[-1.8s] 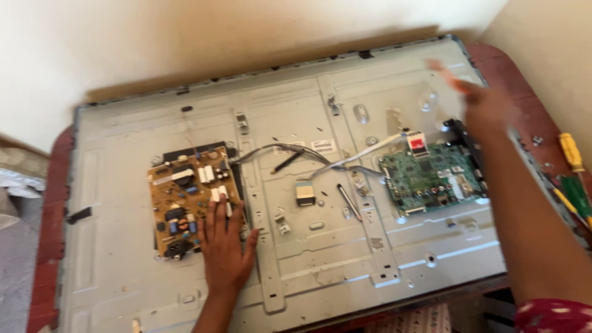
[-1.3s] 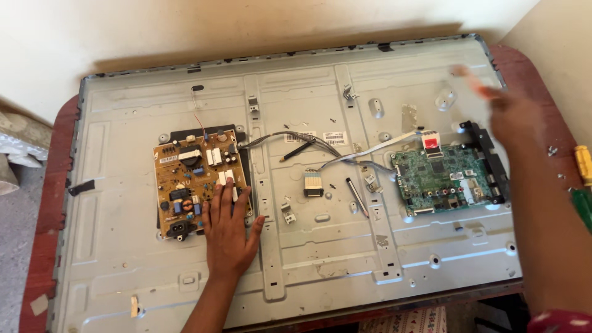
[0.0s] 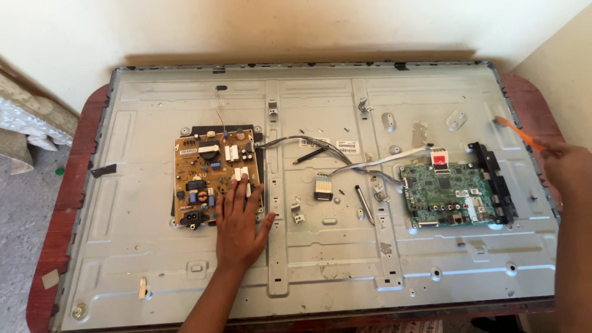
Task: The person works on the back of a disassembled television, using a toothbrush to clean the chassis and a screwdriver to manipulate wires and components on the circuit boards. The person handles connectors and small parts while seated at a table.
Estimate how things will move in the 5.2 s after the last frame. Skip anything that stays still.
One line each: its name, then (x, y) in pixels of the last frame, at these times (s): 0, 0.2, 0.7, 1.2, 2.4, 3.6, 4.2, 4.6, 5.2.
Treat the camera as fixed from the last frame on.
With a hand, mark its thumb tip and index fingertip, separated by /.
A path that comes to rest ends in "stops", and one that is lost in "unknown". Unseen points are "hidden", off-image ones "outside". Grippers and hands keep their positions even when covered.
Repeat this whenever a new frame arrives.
orange toothbrush: (527, 140) (450, 138) (460, 150) (541, 153) (528, 137) outside outside (500, 218) (353, 210)
left hand: (272, 213)/(260, 186) (272, 211)/(260, 184) (273, 211)/(260, 183) (271, 213)/(260, 186) (261, 217)/(250, 189) (266, 205)/(255, 179) (266, 204)/(255, 178) (272, 202)/(259, 176) (274, 197)/(266, 172)
right hand: (538, 140)/(530, 133) (470, 151)/(463, 139) (498, 155)/(486, 144) (545, 156)/(544, 141) (531, 137)/(542, 141) outside outside (522, 245)/(517, 235) (367, 228)/(362, 211)

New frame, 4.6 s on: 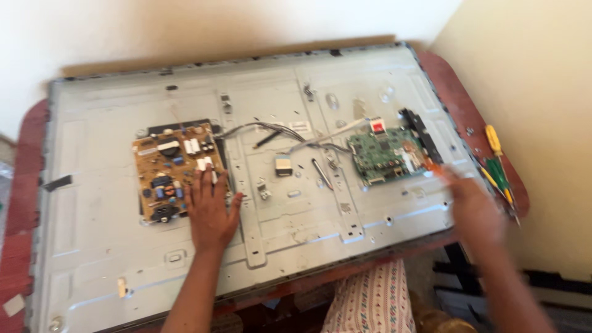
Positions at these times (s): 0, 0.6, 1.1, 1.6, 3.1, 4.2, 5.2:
orange toothbrush: (437, 171) (309, 188) (275, 195) (275, 235) (429, 216) (343, 211) (265, 233)
left hand: (240, 193)/(224, 172) (241, 188)/(229, 166) (194, 196)/(154, 185) (177, 198)/(153, 184) (240, 250)/(229, 225) (245, 251)/(232, 226) (227, 259)/(218, 236)
right hand: (456, 189)/(451, 182) (330, 200)/(323, 186) (304, 211)/(295, 188) (303, 230)/(296, 221) (434, 240)/(430, 221) (369, 228)/(353, 210) (496, 143)/(498, 133)

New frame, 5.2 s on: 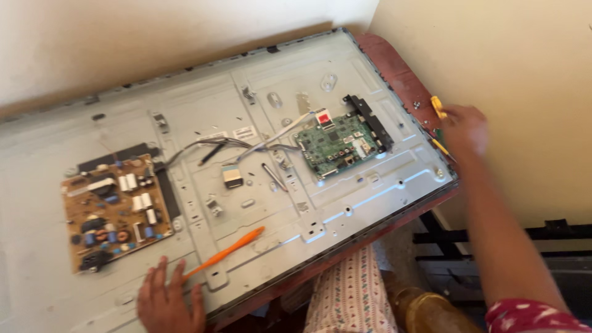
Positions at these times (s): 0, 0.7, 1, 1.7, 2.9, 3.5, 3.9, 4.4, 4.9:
thin yellow screwdriver: (439, 146) (433, 145) (432, 145) (434, 86) (237, 153) (244, 168) (240, 154) (224, 177) (228, 178)
left hand: (196, 283)/(181, 261) (178, 295)/(165, 276) (186, 293)/(172, 271) (195, 281)/(181, 258) (246, 201)/(228, 180) (250, 195)/(234, 180) stops
right hand: (441, 114)/(441, 105) (435, 148)/(441, 143) (432, 144)/(439, 140) (431, 85)/(433, 77) (243, 157)/(243, 152) (257, 159)/(246, 152) (247, 156)/(244, 154) (232, 177)/(230, 174) (233, 179)/(236, 177)

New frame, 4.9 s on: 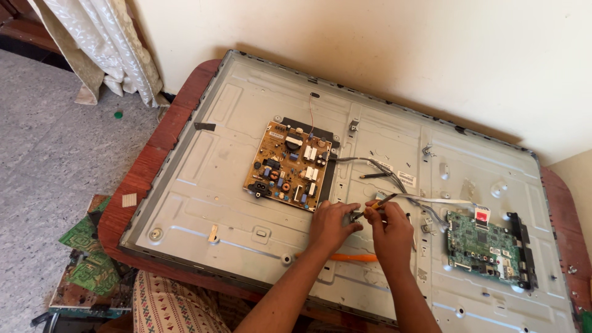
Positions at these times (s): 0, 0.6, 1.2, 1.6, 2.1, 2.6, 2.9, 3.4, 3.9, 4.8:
thin yellow screwdriver: (376, 205) (376, 197) (368, 189) (363, 191) (363, 191) (354, 192) (363, 191) (365, 190) (364, 195) (379, 217)
left hand: (361, 229)/(358, 204) (388, 205)/(390, 186) (372, 196)/(370, 179) (348, 212)/(344, 198) (349, 216)/(350, 189) (340, 219)/(342, 201) (365, 192)/(375, 162) (369, 193)/(371, 186) (375, 202)/(380, 187) (386, 220)/(383, 208)
right hand: (370, 207)/(370, 206) (370, 206)/(370, 200) (361, 199)/(362, 193) (359, 195)/(359, 189) (359, 197)/(358, 192) (347, 195)/(355, 196) (354, 198)/(361, 195) (354, 199)/(358, 191) (355, 203)/(360, 190) (370, 227)/(372, 216)

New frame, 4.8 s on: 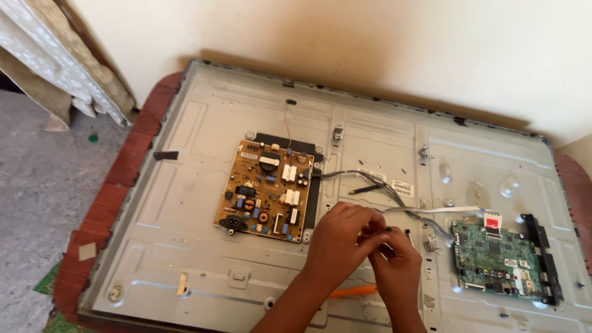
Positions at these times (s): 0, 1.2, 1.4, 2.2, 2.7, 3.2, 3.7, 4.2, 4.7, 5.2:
thin yellow screwdriver: (376, 232) (360, 205) (342, 193) (303, 248) (272, 236) (236, 222) (263, 227) (296, 245) (310, 253) (308, 260)
small metal bracket: (342, 227) (342, 227) (342, 227) (361, 219) (335, 242) (258, 209) (281, 222) (325, 256) (331, 253) (337, 252)
left hand: (383, 239)/(378, 225) (373, 208)/(370, 196) (345, 175)/(345, 166) (313, 208)/(316, 210) (345, 234)/(340, 214) (261, 207)/(263, 200) (289, 225)/(287, 211) (323, 251)/(321, 232) (331, 251)/(327, 235) (335, 253)/(330, 242)
right hand: (368, 241)/(369, 228) (355, 215)/(360, 199) (353, 217)/(364, 197) (361, 221)/(365, 196) (345, 238)/(347, 212) (357, 241)/(357, 223) (293, 315)/(281, 303) (338, 250)/(337, 245) (338, 246)/(338, 241) (341, 239)/(336, 233)

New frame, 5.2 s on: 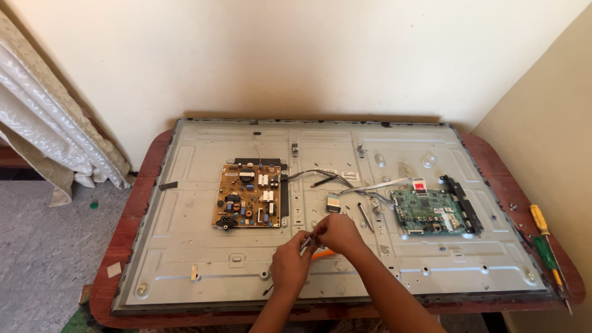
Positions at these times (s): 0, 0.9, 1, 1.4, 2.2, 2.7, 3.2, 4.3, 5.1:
thin yellow screwdriver: (294, 257) (289, 246) (293, 245) (330, 242) (260, 266) (259, 265) (313, 241) (399, 198) (386, 200)
small metal bracket: (313, 240) (316, 237) (321, 238) (408, 206) (529, 216) stops
left hand: (314, 246)/(310, 239) (312, 243)/(308, 233) (315, 243)/(312, 232) (355, 246)/(348, 228) (274, 255)/(274, 259) (269, 255)/(273, 262) (305, 213)/(320, 219) (379, 231)/(376, 203) (382, 202)/(384, 187)
right hand: (320, 238)/(316, 235) (321, 249)/(320, 233) (324, 247)/(324, 233) (406, 219)/(404, 207) (525, 224)/(528, 224) (526, 226)/(530, 234) (436, 204)/(424, 203) (390, 203)/(391, 199) (382, 207)/(383, 202)

